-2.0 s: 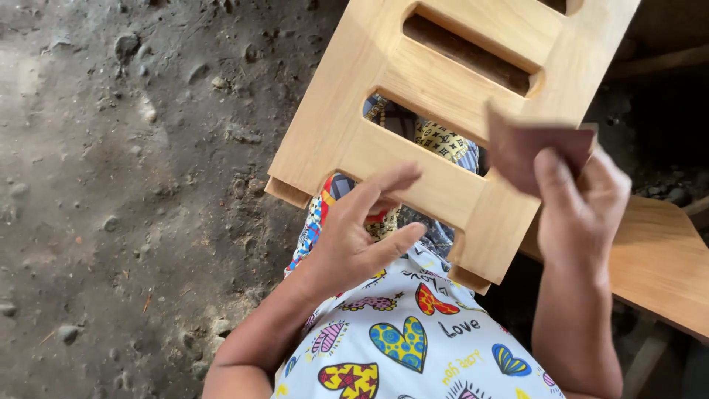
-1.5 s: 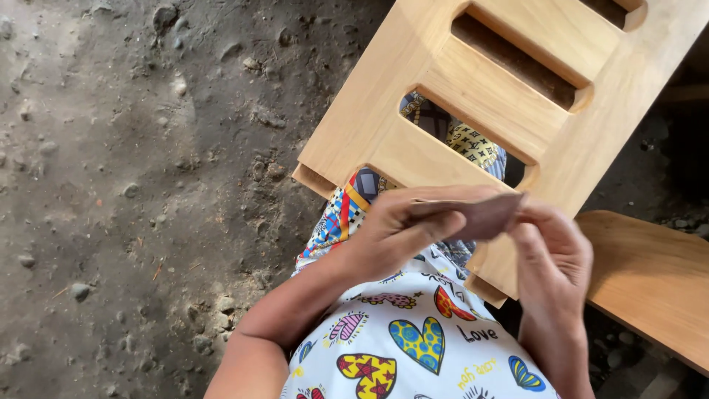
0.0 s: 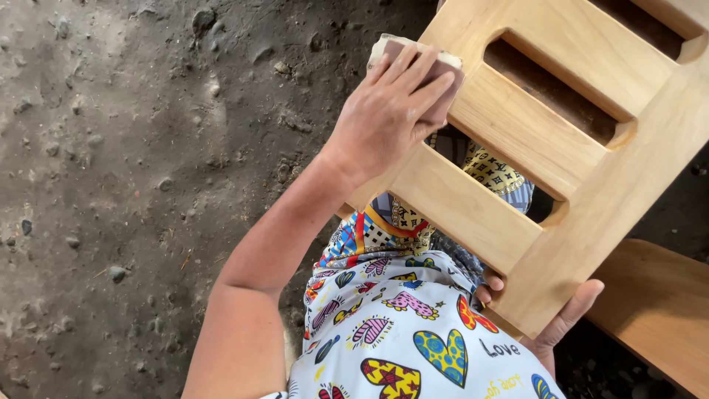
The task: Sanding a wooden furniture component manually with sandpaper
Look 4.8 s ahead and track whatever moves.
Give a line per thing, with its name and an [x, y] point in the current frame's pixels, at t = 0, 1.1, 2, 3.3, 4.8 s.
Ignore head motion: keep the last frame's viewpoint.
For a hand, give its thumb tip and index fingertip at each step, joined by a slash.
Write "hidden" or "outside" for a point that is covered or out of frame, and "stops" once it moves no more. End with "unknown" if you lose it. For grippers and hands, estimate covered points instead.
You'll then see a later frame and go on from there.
slatted wooden chair back: [554, 98] [546, 96] [546, 96] [546, 94] [535, 120]
folded maroon sandpaper: [419, 78] [388, 114] [405, 98] [392, 164] [453, 237]
left hand: [439, 120]/[449, 84] [409, 152]/[420, 129] [422, 135]/[437, 110] [417, 202]/[431, 172] [458, 261]/[470, 244]
right hand: [600, 291]/[517, 243] [592, 279]/[528, 242] [590, 278]/[522, 239] [584, 275]/[514, 232] [590, 285]/[518, 221]

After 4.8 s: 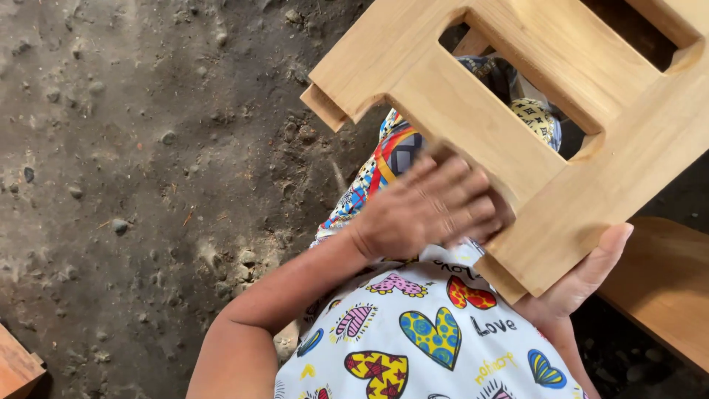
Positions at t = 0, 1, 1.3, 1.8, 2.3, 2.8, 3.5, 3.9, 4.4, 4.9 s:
slatted wooden chair back: [582, 50] [578, 51] [585, 44] [603, 34] [607, 37] [607, 38] [593, 21] outside outside [616, 5]
folded maroon sandpaper: [471, 188] [383, 127] [463, 158] [423, 122] [435, 112] [451, 106] [356, 66] [289, 46] [357, 11] outside
left hand: [473, 216]/[489, 194] [370, 192]/[379, 143] [467, 201]/[501, 175] [454, 170]/[467, 138] [455, 158]/[470, 135] [472, 181]/[499, 152] [349, 144]/[346, 104] [261, 54]/[266, 38] [344, 32]/[367, 35] outside
right hand: [628, 232]/[546, 170] [631, 233]/[539, 176] [637, 230]/[536, 169] [652, 230]/[542, 191] [691, 237]/[601, 179] [678, 233]/[592, 172] [642, 222]/[568, 182] [609, 220]/[546, 186] [612, 186]/[693, 180] [648, 178]/[628, 165]

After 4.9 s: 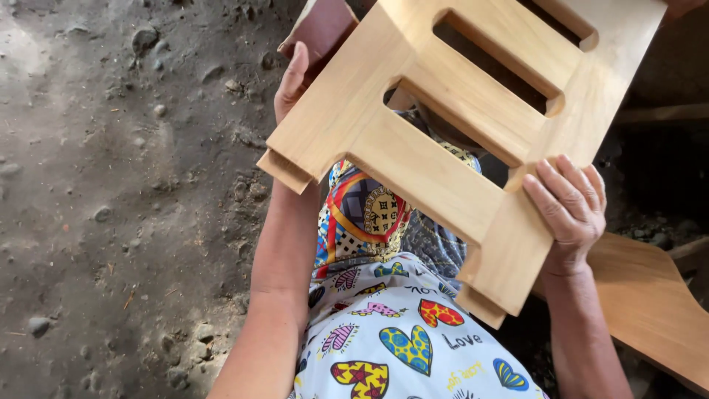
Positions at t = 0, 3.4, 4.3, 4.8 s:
slatted wooden chair back: [487, 69] hidden [143, 56] [210, 47]
folded maroon sandpaper: [321, 28] hidden [40, 164] [168, 124]

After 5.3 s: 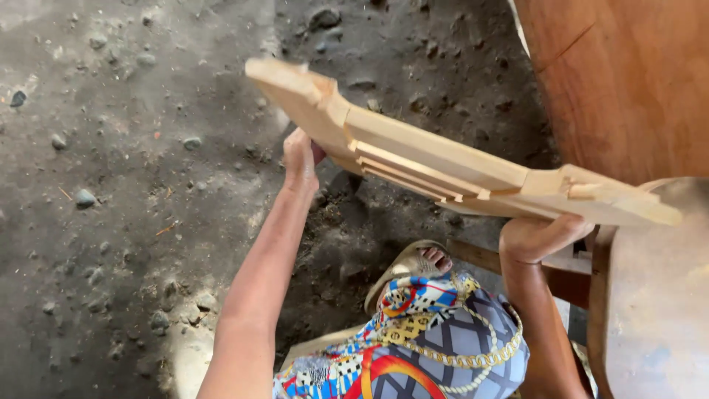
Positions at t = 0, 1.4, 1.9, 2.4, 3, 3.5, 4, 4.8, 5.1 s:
slatted wooden chair back: [432, 166] [433, 190] [470, 202] [467, 199] [472, 197] [472, 202] [474, 204] [480, 210] [469, 208]
folded maroon sandpaper: [317, 151] [504, 220] [434, 178] [428, 162] [435, 141] [483, 173] [466, 158] [504, 204] [471, 157]
left hand: [303, 120]/[313, 119] [515, 237]/[536, 215] [464, 202]/[484, 186] [442, 183]/[461, 166] [429, 171]/[451, 153] [497, 213]/[533, 205] [479, 179]/[485, 180] [515, 237]/[545, 220] [470, 173]/[479, 151]
right hand: [564, 205]/[579, 180] [528, 235]/[556, 214] [515, 235]/[554, 213] [515, 235]/[550, 215] [519, 238]/[558, 219] [517, 240]/[546, 221] [517, 242]/[543, 221] [518, 241]/[549, 218] [515, 240]/[538, 228]

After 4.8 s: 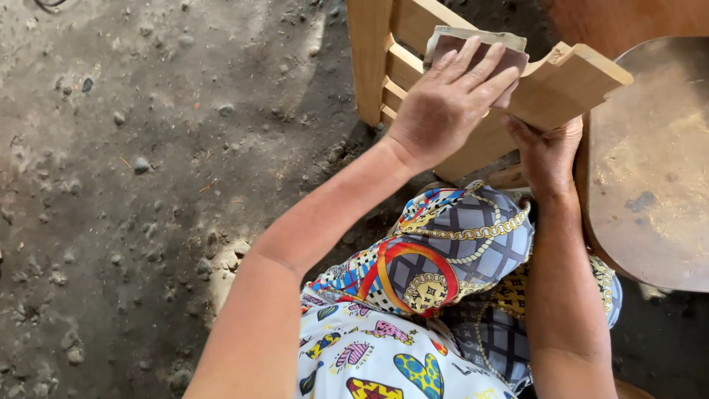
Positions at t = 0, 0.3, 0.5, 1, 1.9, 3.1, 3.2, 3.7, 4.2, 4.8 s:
slatted wooden chair back: [465, 89] [456, 92] [466, 91] [458, 80] [450, 92] [453, 85] [448, 84] [438, 72] [439, 78] [441, 82]
folded maroon sandpaper: [476, 61] [441, 15] [480, 63] [480, 36] hidden [441, 14] [432, 16] [474, 45] [469, 41] [469, 49]
left hand: [490, 93]/[513, 68] [442, 31]/[447, 9] [490, 96]/[510, 73] [498, 65]/[508, 71] unknown
right hand: [502, 113]/[526, 84] [500, 116]/[519, 99] [502, 114]/[525, 87] [501, 116]/[515, 99] [496, 120]/[520, 98] [497, 119]/[527, 95] [505, 115]/[557, 88] [531, 91]/[586, 70] [533, 99]/[592, 69] [529, 104]/[585, 84]

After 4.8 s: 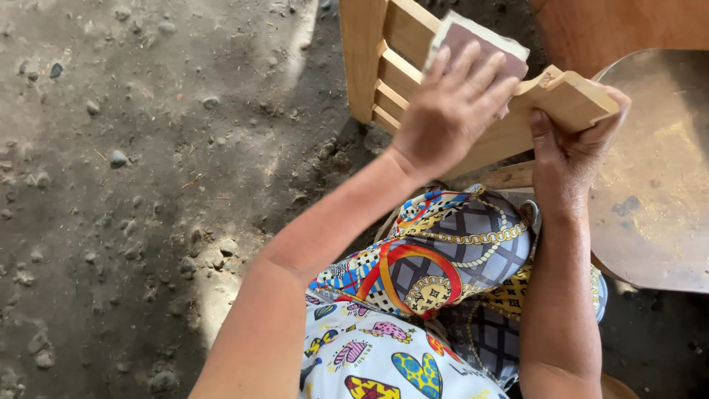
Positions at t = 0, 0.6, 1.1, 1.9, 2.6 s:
slatted wooden chair back: [449, 86] [450, 94] [449, 91] [464, 93] [458, 93]
folded maroon sandpaper: [479, 55] [478, 62] [469, 45] [487, 50] [486, 57]
left hand: [493, 92]/[506, 68] [497, 102]/[511, 84] [489, 79]/[498, 56] [490, 81]/[510, 66] [501, 92]/[518, 72]
right hand: [536, 112]/[591, 95] [534, 115]/[586, 100] [537, 116]/[592, 99] [543, 116]/[614, 91] [541, 118]/[590, 101]

